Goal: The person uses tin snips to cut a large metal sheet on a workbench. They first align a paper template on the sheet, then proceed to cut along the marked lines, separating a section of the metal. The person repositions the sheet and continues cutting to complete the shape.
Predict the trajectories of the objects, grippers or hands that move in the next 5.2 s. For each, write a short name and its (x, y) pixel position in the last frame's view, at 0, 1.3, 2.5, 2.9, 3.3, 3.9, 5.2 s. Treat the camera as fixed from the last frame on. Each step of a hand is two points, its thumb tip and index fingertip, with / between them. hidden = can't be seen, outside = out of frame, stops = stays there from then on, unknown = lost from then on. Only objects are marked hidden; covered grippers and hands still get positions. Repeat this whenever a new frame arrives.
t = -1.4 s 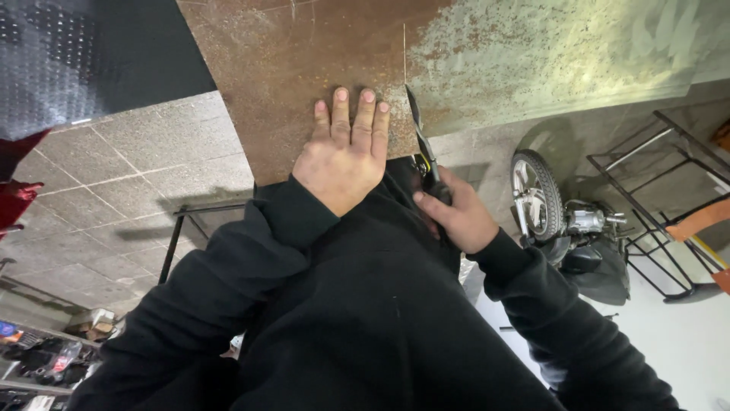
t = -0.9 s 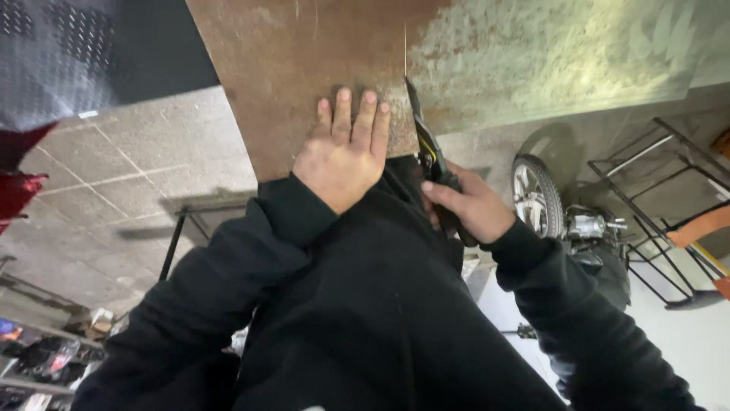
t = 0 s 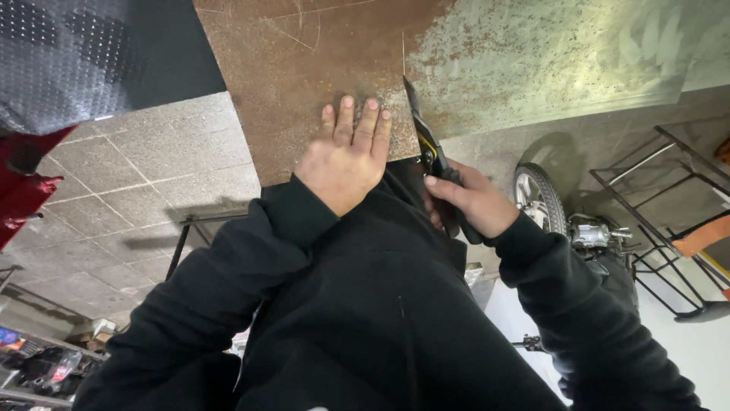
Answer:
tin snips: (431, 154) (428, 156) (457, 199) (469, 197) (366, 234) (244, 262) (300, 269)
left hand: (373, 145)/(380, 110) (373, 153)/(382, 119) (359, 161)/(365, 134) (371, 245)/(349, 190) (373, 256)/(360, 201) (242, 258)/(241, 236) (304, 266)/(288, 255)
right hand: (428, 179)/(422, 182) (420, 187)/(424, 185) (463, 233)/(458, 205) (467, 261)/(440, 192) (372, 289)/(361, 215) (298, 329)/(297, 266) (370, 261)/(368, 238)

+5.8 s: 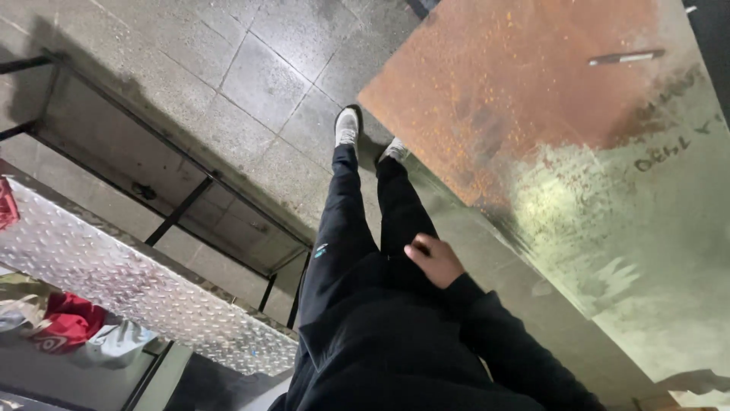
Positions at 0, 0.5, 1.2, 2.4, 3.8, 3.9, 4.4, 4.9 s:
tin snips: hidden hidden hidden (247, 188) (415, 257) (438, 268) (479, 270) (500, 265)
left hand: (301, 307)/(289, 301) (290, 294)/(275, 288) (292, 285)/(275, 274) (265, 200)/(241, 171) (428, 264)/(437, 229) (448, 275)/(461, 243) (488, 270)/(489, 249) (520, 240)/(511, 217)
right hand: (407, 249)/(415, 252) (402, 248)/(406, 246) (397, 230)/(402, 227) (443, 253)/(442, 250) (454, 317)/(456, 299) (455, 327)/(461, 303) (458, 317)/(479, 269) (486, 301)/(487, 262)

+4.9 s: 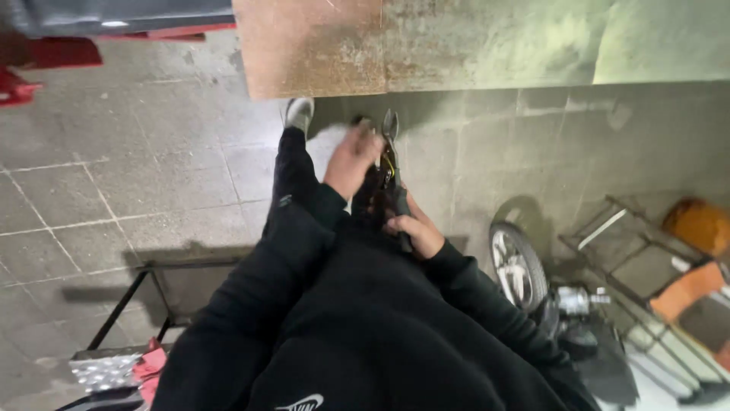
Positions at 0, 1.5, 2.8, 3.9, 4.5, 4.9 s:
tin snips: (389, 177) (379, 117) (380, 121) (381, 112) stops
left hand: (380, 140)/(372, 124) (367, 75)/(377, 83) stops
right hand: (395, 222)/(385, 182) (378, 146)/(377, 138) (379, 156)/(373, 134) (373, 146)/(368, 135) stops

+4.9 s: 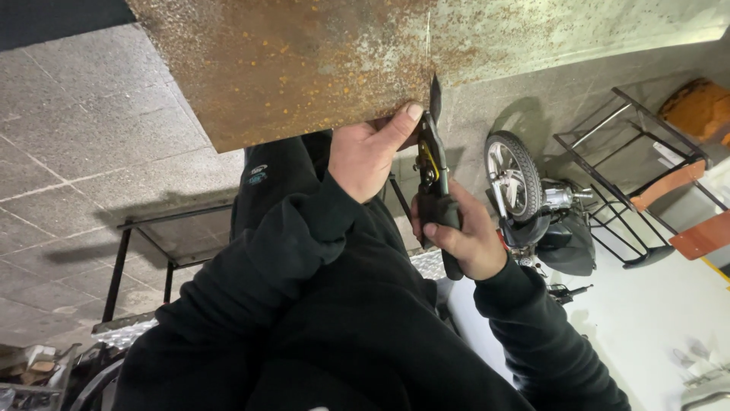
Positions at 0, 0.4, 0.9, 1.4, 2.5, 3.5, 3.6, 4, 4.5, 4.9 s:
tin snips: (432, 168) (436, 169) (435, 165) (436, 161) (452, 170) (451, 161) (451, 161) (448, 159) (449, 155) (458, 156)
left hand: (412, 113)/(420, 104) (420, 115)/(424, 105) (422, 115)/(425, 107) (425, 113)/(426, 108) (414, 95)/(425, 110) (418, 100)/(419, 92) (418, 99)/(418, 93) (417, 102)/(416, 92) (418, 98)/(419, 102) (421, 107)/(422, 95)
right hand: (430, 232)/(418, 195) (436, 229)/(414, 192) (425, 214)/(420, 200) (419, 207)/(417, 182) (452, 221)/(439, 178) (445, 218)/(437, 190) (445, 218)/(439, 192) (439, 207)/(434, 174) (440, 199)/(434, 176) (452, 202)/(445, 176)

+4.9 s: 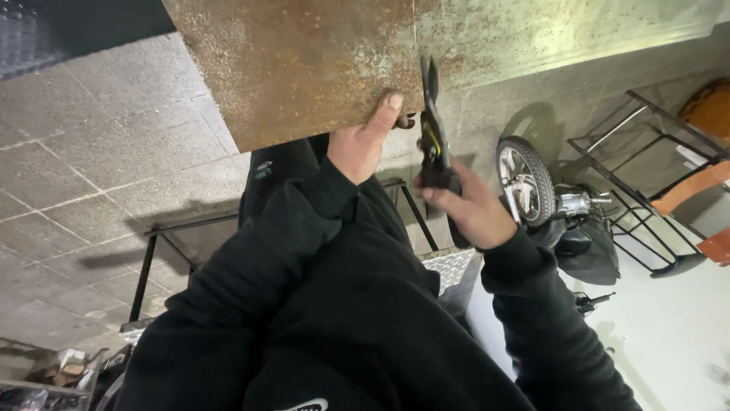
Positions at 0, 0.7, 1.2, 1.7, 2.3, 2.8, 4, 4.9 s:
tin snips: (435, 146) (432, 146) (428, 145) (429, 147) (427, 150) (428, 146) (478, 231) (541, 163)
long rusty metal sheet: (439, 45) (439, 45) (439, 45) (439, 45) (439, 45) (439, 45) (532, 67) (496, 77)
left hand: (396, 101)/(398, 91) (399, 100)/(403, 99) (397, 100)/(400, 105) (397, 100)/(402, 94) (396, 99)/(400, 100) (398, 100)/(399, 106) (372, 149)/(371, 119) (429, 117)/(414, 82)
right hand: (429, 189)/(425, 166) (423, 195)/(418, 165) (415, 181)/(415, 161) (419, 191)/(415, 173) (418, 197)/(420, 170) (419, 188)/(423, 159) (473, 261)/(473, 224) (538, 171)/(527, 165)

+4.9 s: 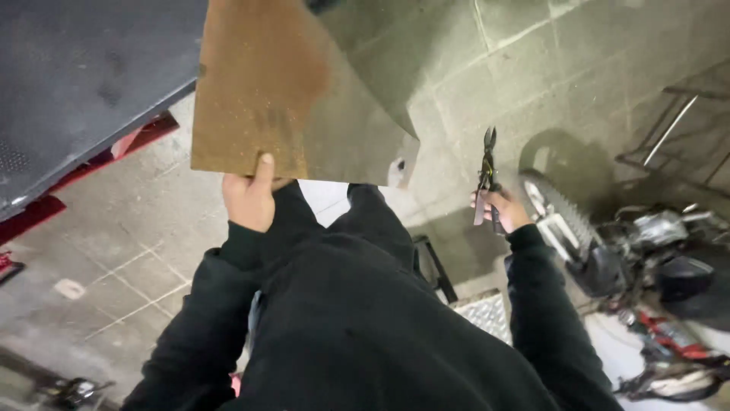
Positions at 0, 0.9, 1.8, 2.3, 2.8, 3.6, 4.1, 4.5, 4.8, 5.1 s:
tin snips: (487, 179) (384, 174) (454, 108) (432, 61) (406, 93) (411, 114) (413, 119) (345, 81) (287, 109) (276, 108)
long rusty metal sheet: (302, 108) (348, 107) (346, 27) (318, 13) (313, 28) (303, 18) (289, 27) stops
left hand: (258, 143)/(254, 126) (360, 118)/(355, 113) unknown
right hand: (483, 187)/(477, 185) (390, 159)/(384, 161) (465, 53)/(476, 31) (430, 24)/(438, 9) (385, 77)/(393, 67) (409, 115)/(408, 99) (413, 133)/(415, 105) (365, 145)/(333, 77) (304, 151)/(282, 99) (294, 148)/(274, 102)

